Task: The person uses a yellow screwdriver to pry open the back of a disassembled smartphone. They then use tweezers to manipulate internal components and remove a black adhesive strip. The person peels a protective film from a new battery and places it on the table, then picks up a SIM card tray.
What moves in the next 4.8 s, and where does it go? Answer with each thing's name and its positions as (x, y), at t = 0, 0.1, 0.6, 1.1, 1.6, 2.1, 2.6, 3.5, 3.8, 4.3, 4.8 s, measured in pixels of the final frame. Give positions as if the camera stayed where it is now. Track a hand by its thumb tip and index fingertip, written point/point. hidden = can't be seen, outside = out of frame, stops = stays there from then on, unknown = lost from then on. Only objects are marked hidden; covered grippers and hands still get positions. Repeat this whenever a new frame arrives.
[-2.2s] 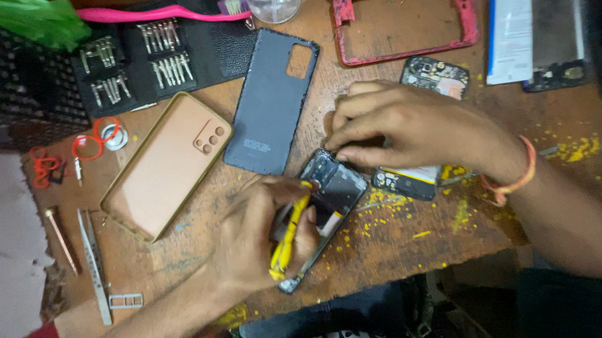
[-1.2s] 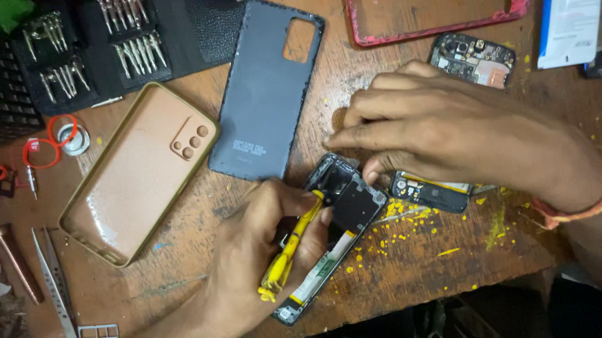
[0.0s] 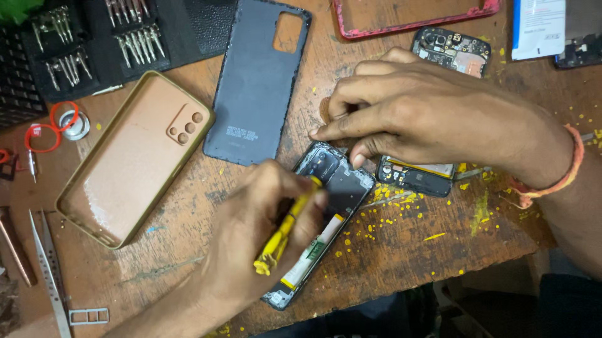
yellow screwdriver: (291, 221) (289, 221) (290, 219) (298, 227) (296, 221) (294, 219) (297, 225) (293, 223) (305, 232) (298, 228) (266, 183)
left hand: (322, 200)/(301, 194) (322, 197)/(296, 191) (319, 196)/(299, 193) (327, 207)/(306, 205) (320, 201)/(302, 196) (311, 198)/(297, 194) (323, 204)/(298, 204) (317, 197)/(294, 194) (328, 215)/(306, 216) (325, 208)/(302, 209) (279, 171)/(261, 155)
right hand: (358, 173)/(324, 139) (358, 173)/(323, 139) (357, 175)/(324, 141) (357, 177)/(325, 141) (358, 174)/(325, 140) (358, 173)/(326, 142) (356, 178)/(324, 140) (355, 173)/(325, 140) (354, 174)/(324, 141) (356, 171)/(334, 142) (380, 169)/(351, 156)

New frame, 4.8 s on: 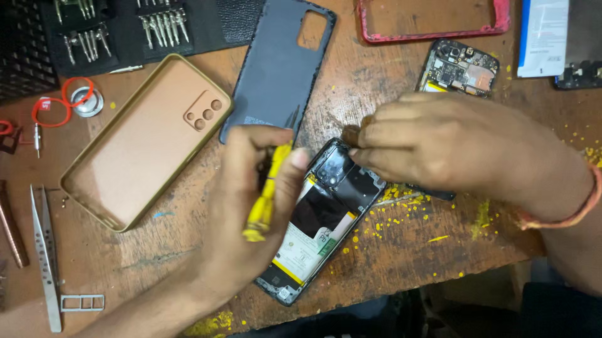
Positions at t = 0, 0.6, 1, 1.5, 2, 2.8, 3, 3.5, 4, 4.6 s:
yellow screwdriver: (273, 178) (305, 191) (303, 191) (308, 196) (315, 206) (267, 152) (192, 188) (199, 179) stops
metal tweezers: (46, 257) (46, 257) (46, 257) (46, 257) (46, 257) (46, 257) (46, 257) (46, 257) (224, 321) (248, 202)
open smartphone with black film over its battery: (320, 222) (327, 223) (326, 221) (324, 221) (329, 220) (331, 194) (325, 179) (305, 201) (303, 198) (317, 203)
dark blue-grey phone back cover: (278, 75) (278, 75) (278, 75) (278, 75) (278, 75) (278, 75) (278, 75) (278, 75) (278, 75) (282, 60)
left hand: (301, 161)/(283, 144) (323, 177)/(314, 153) (317, 178)/(314, 154) (327, 179)/(318, 153) (311, 187)/(319, 157) (245, 209)/(264, 158) (184, 231)/(201, 174) (52, 249)/(37, 197) (239, 301)/(212, 277) (225, 226)/(263, 179)
right hand: (393, 169)/(366, 155) (409, 70)/(421, 64) (370, 155)/(357, 139) (361, 165)/(375, 151) (359, 163)/(370, 148) (412, 187)/(351, 109) (407, 179)/(344, 111) (394, 186)/(327, 123) (391, 205)/(357, 113) (406, 237)/(381, 193)

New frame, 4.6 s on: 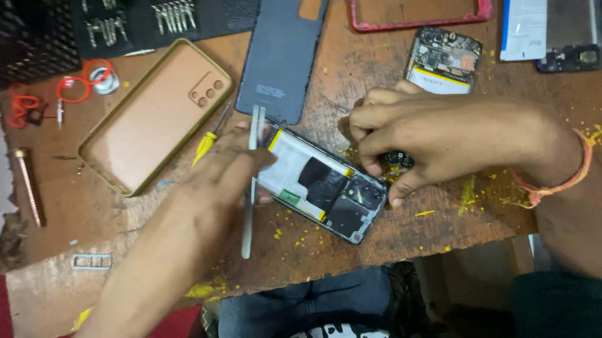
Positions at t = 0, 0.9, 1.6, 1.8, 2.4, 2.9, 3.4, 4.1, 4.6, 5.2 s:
metal tweezers: (252, 183) (273, 242) (267, 244) (273, 249) (271, 251) (275, 257) (284, 263) (284, 268) (274, 266) (281, 262)
open smartphone with black film over its battery: (315, 181) (290, 189) (290, 189) (292, 190) (285, 187) (284, 188) (282, 185) (279, 187) (277, 188) (307, 200)
dark blue-grey phone back cover: (283, 51) (299, 58) stops
left hand: (230, 201)/(265, 156) (306, 211)/(296, 220) (301, 208)/(290, 221) (308, 216)/(298, 228) (306, 213)/(292, 225) (310, 214)/(292, 228) (315, 226)/(298, 235) (321, 239)/(303, 246) (314, 232)/(297, 241) (296, 267)/(306, 235)
right hand: (400, 215)/(376, 176) (383, 225)/(300, 147) (380, 230)/(303, 142) (376, 236)/(293, 144) (376, 234)/(297, 154) (374, 230)/(298, 157) (372, 232)/(299, 156) (373, 230)/(297, 159) (370, 232)/(292, 161) (381, 197)/(370, 176)

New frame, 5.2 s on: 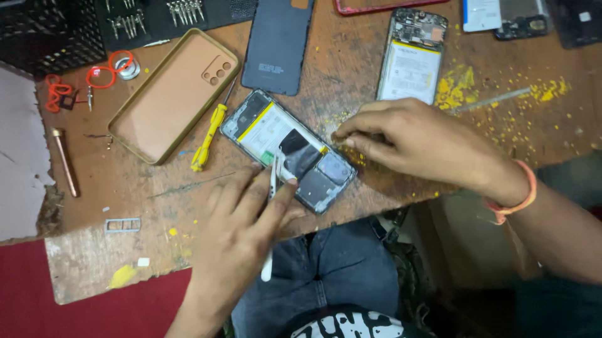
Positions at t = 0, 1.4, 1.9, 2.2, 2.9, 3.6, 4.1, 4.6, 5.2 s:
metal tweezers: (272, 211) (282, 219) (281, 216) stops
right hand: (351, 146)/(342, 133) (343, 134)/(344, 122) (327, 128)/(324, 114) (322, 120)/(322, 111) (320, 130)/(331, 120) (318, 100)/(323, 97) (305, 106)/(302, 96) (304, 118)/(308, 103) (284, 96)/(257, 84)

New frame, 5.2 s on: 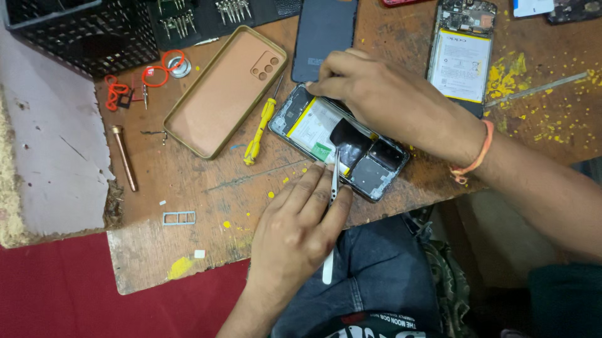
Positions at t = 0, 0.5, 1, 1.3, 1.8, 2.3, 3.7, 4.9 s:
open smartphone with black film over its battery: (340, 143) (338, 144) (335, 145) (334, 144) (333, 142) (332, 142) (331, 145) (326, 145)
right hand: (338, 99)/(313, 88) (335, 105)/(325, 97) (348, 103)/(330, 93) (328, 99)/(311, 91) (328, 101)/(312, 90) (332, 99)/(318, 89) (319, 100)/(314, 84) (298, 95)/(296, 87)

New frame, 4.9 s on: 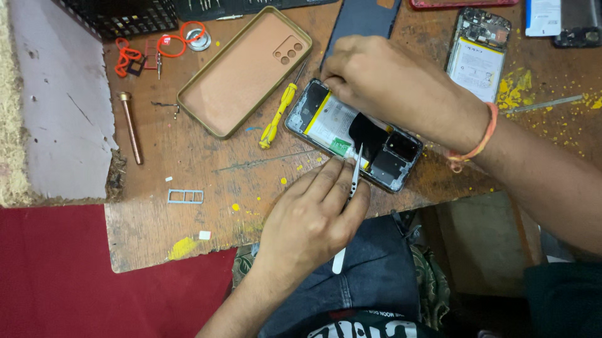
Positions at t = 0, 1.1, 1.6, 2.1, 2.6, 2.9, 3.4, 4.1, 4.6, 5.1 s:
metal tweezers: (351, 204) (352, 204) (352, 207) (353, 204) (334, 179) (358, 143) (364, 139) (360, 142) (359, 141) (341, 122)
open smartphone with black film over its battery: (354, 136) (355, 137) (356, 138) (366, 136) (374, 130) (375, 135) (373, 141) (368, 143) (363, 141) (359, 139)
dark blue-grey phone back cover: (363, 23) (357, 54) stops
left hand: (352, 205)/(358, 181) (353, 207)/(359, 184) (353, 208)/(360, 181) (353, 206)/(368, 182) (358, 186)/(372, 149) (367, 181)/(390, 120) (372, 190)/(392, 120) (368, 193)/(384, 121) (372, 195)/(383, 118) (374, 152)/(369, 94)
right hand: (330, 83)/(327, 75) (332, 103)/(320, 81) (335, 75)/(328, 68) (354, 70)/(354, 60) (411, 192)/(433, 167) (404, 193)/(414, 178) (410, 192)/(417, 182) (412, 196)/(411, 179) (404, 174)/(410, 161) (392, 205)/(394, 137)

